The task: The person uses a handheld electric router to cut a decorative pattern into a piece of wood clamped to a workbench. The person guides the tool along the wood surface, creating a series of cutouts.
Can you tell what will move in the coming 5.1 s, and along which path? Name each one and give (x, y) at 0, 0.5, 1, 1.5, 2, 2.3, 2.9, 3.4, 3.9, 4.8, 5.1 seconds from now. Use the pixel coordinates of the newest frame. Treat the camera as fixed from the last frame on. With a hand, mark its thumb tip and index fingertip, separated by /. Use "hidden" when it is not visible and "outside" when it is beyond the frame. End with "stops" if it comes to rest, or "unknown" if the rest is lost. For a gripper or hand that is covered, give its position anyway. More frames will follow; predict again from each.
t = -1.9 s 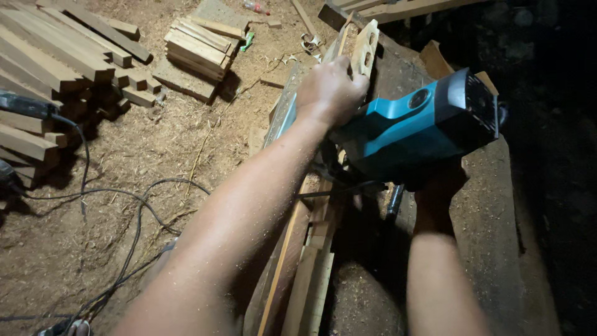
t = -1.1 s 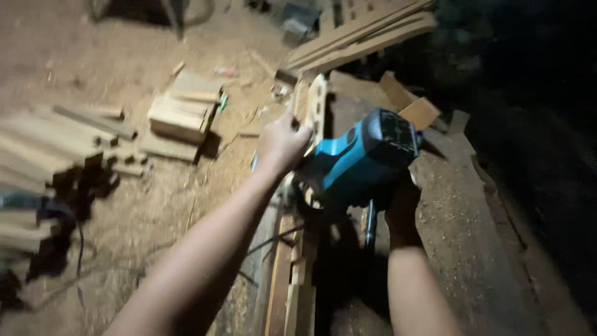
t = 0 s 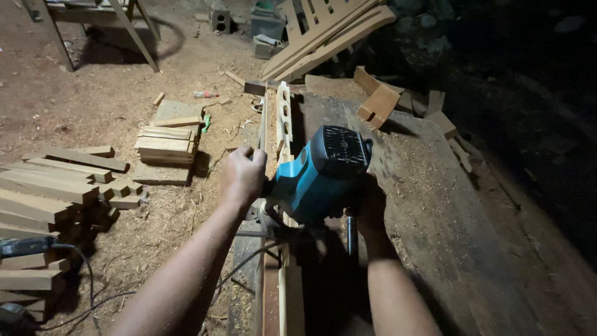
blue and black electric router: (317, 180) (316, 180) (322, 194) (316, 184) (314, 185) (313, 182) (312, 181) (308, 193) (309, 184) (311, 185) (305, 191)
left hand: (258, 149)/(255, 158) (256, 150)/(253, 159) (261, 163)/(264, 174) (260, 157)/(266, 169) (256, 164)/(257, 172) (253, 160)/(257, 169) (250, 159)/(255, 173) (255, 151)/(254, 158) (247, 164)/(251, 176) (242, 163)/(243, 173) (242, 164)/(244, 180)
right hand: (361, 179)/(355, 175) (357, 181)/(353, 181) (363, 174)/(359, 176) (360, 172)/(356, 171) (354, 175)/(351, 175) (357, 176)/(353, 176) (350, 185)/(347, 186) (352, 169)/(350, 173) (350, 177)/(347, 182) (347, 182)/(346, 182) (349, 174)/(346, 177)

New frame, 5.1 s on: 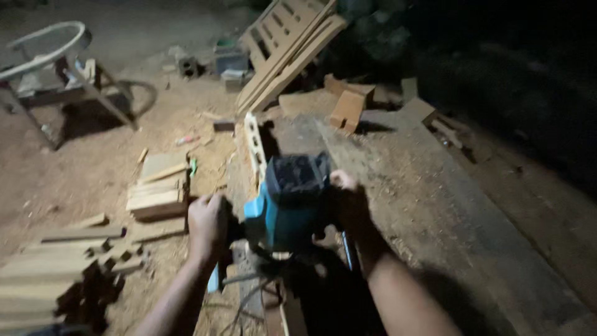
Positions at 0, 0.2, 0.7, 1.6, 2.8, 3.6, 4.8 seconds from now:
blue and black electric router: (289, 208) (290, 214) (302, 198) (301, 203) (300, 193) (299, 199) (304, 196)
left hand: (223, 198)/(228, 213) (226, 198)/(235, 208) (229, 186)/(237, 195) (230, 191)/(236, 201) (233, 185)/(238, 195) (229, 186)/(233, 193) (227, 186)/(234, 196)
right hand: (327, 181)/(326, 185) (325, 184)/(326, 183) (349, 184)/(343, 192) (345, 187)/(341, 193) (347, 185)/(339, 183) (337, 187)/(338, 188) (346, 189)/(340, 190)

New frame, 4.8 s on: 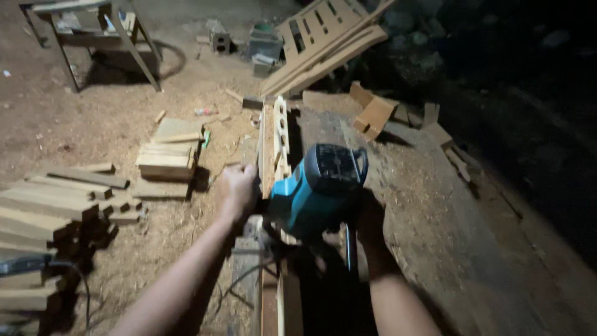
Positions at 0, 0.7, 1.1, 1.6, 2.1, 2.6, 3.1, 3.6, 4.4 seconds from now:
left hand: (249, 167)/(252, 179) (253, 177)/(256, 187) (253, 182)/(256, 189) (256, 183)/(254, 179) (256, 174)/(258, 171) (252, 179)/(257, 190) (264, 170)/(260, 179) (256, 183)/(255, 187) (253, 170)/(254, 177)
right hand: (356, 197)/(350, 197) (360, 205)/(353, 200) (352, 207)/(350, 202) (358, 200)/(351, 198) (359, 200)/(351, 200) (361, 198)/(354, 200) (371, 199)/(364, 198) (368, 203)/(362, 198) (375, 195)/(368, 185)

